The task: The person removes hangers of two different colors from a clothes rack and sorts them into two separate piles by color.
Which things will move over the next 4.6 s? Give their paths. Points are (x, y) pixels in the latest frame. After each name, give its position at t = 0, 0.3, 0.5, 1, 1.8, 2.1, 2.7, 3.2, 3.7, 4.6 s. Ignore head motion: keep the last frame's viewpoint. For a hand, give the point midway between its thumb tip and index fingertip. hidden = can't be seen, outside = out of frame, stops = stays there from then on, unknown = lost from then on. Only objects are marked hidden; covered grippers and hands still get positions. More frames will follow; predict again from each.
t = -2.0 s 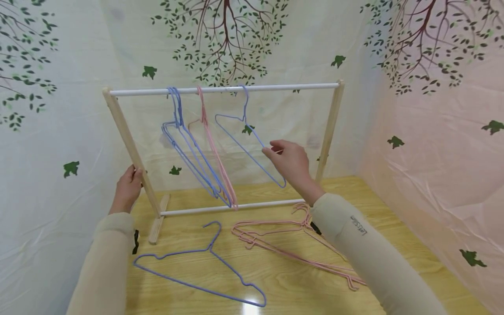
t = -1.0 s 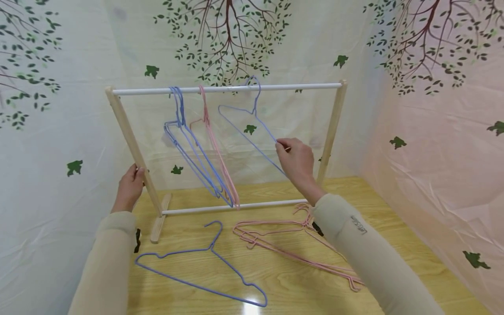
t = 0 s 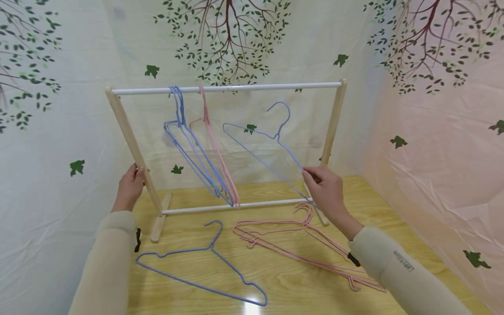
light blue wire hanger: (275, 155) (277, 177) (277, 194) (268, 229) (228, 263) (210, 261) (206, 259) stops
right hand: (303, 171) (307, 193) (309, 209) (303, 243) (267, 273) (248, 274) (235, 263) (237, 258) (250, 216) (236, 150)

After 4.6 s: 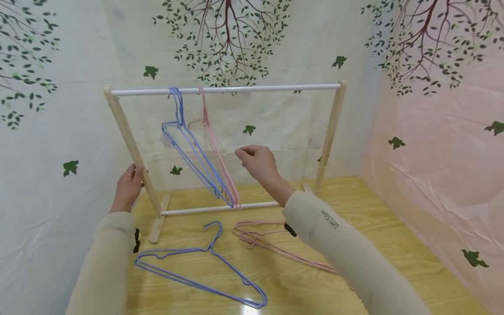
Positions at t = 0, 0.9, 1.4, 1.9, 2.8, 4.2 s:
pink wire hanger: (217, 151) (215, 152) (217, 150) (223, 147) (242, 134) (302, 224)
right hand: (236, 151) (217, 158) (222, 157) (232, 152) (264, 144) (336, 234)

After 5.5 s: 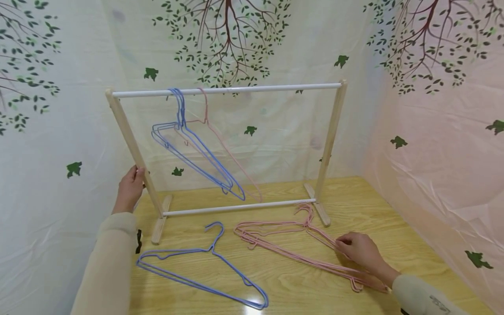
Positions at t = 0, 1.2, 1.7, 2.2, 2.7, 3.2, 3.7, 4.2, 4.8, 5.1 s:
pink wire hanger: (212, 148) (212, 148) (212, 148) (212, 148) (213, 144) (229, 136) (251, 143) (279, 171) (297, 211) (302, 221)
right hand: (336, 242) (287, 183) (254, 162) (245, 164) (250, 157) (268, 154) (295, 164) (327, 194) (350, 233) (357, 243)

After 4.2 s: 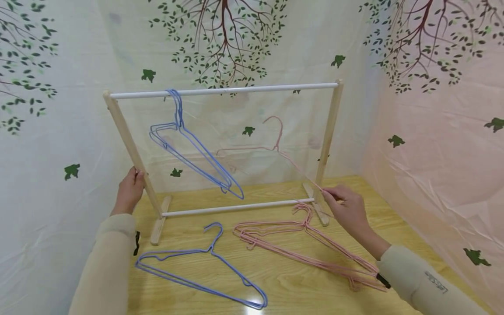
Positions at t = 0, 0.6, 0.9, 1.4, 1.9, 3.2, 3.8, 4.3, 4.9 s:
pink wire hanger: (274, 170) (292, 210) (298, 220) (300, 240) (301, 244) (270, 242) stops
right hand: (323, 193) (347, 232) (353, 242) (355, 250) (349, 247) (312, 210) (272, 176) (244, 165) (224, 171)

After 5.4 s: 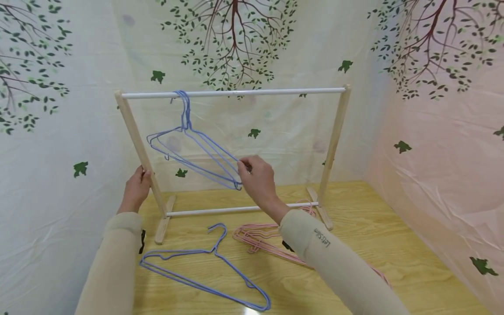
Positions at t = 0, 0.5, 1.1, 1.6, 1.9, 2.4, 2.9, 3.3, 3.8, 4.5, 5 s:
blue hanger with small hooks: (194, 150) (197, 150) (195, 145) (202, 153) (208, 164) (224, 178) (239, 202) (251, 218) (246, 243) (218, 258) (213, 255)
right hand: (239, 163) (234, 164) (235, 162) (249, 171) (258, 183) (272, 199) (288, 221) (302, 241) (304, 267) (274, 277) (260, 268)

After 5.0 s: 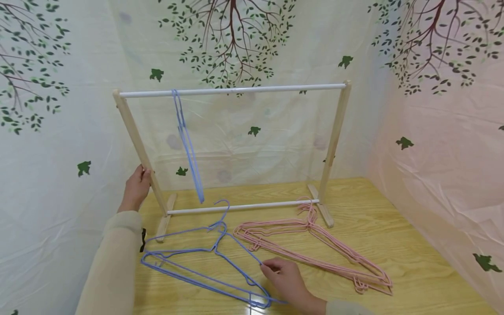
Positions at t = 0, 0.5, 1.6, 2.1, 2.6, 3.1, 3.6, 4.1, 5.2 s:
light blue wire hanger: (191, 155) (191, 155) (191, 155) (191, 155) (191, 155) (191, 153) (199, 143) (211, 138) (242, 152)
right hand: (260, 266) (255, 271) (246, 203) (220, 167) (201, 164) (203, 164) (217, 155) (236, 154) (270, 174)

